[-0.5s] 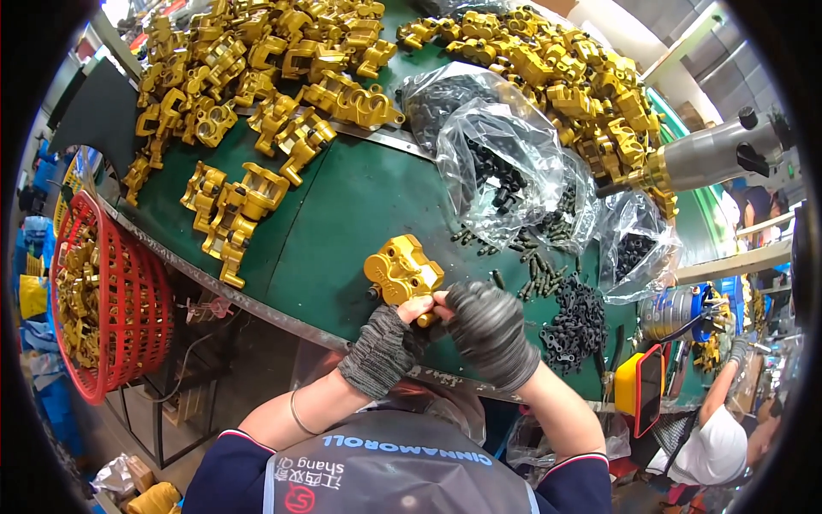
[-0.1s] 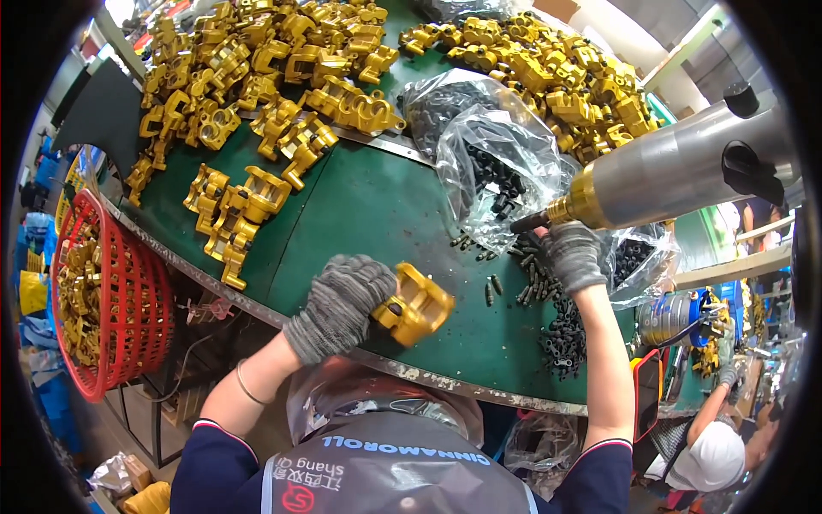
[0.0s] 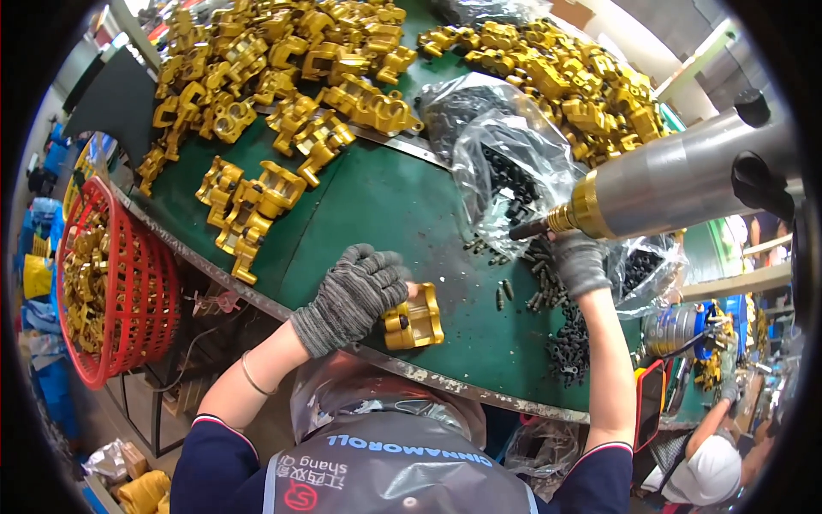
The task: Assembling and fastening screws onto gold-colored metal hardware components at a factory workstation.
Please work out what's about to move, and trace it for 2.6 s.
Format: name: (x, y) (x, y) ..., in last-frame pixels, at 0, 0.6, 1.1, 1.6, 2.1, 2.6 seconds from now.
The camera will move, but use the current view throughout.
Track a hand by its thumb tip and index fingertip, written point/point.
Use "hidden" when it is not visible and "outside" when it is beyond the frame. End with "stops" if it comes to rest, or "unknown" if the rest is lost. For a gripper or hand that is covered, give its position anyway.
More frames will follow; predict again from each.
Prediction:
gold metal brake caliper: (412, 317) (428, 315) (433, 316) (438, 313) (425, 263) (547, 33)
left hand: (393, 299)/(409, 269) (423, 318)/(421, 274) (429, 323)/(428, 284) (429, 321)/(430, 291) (388, 271)/(384, 235) (293, 285)/(277, 265)
right hand: (550, 241)/(561, 231) (445, 290)/(451, 273) (448, 291)/(453, 280) (449, 288)/(457, 268) (460, 260)/(414, 229) (565, 33)/(551, 34)

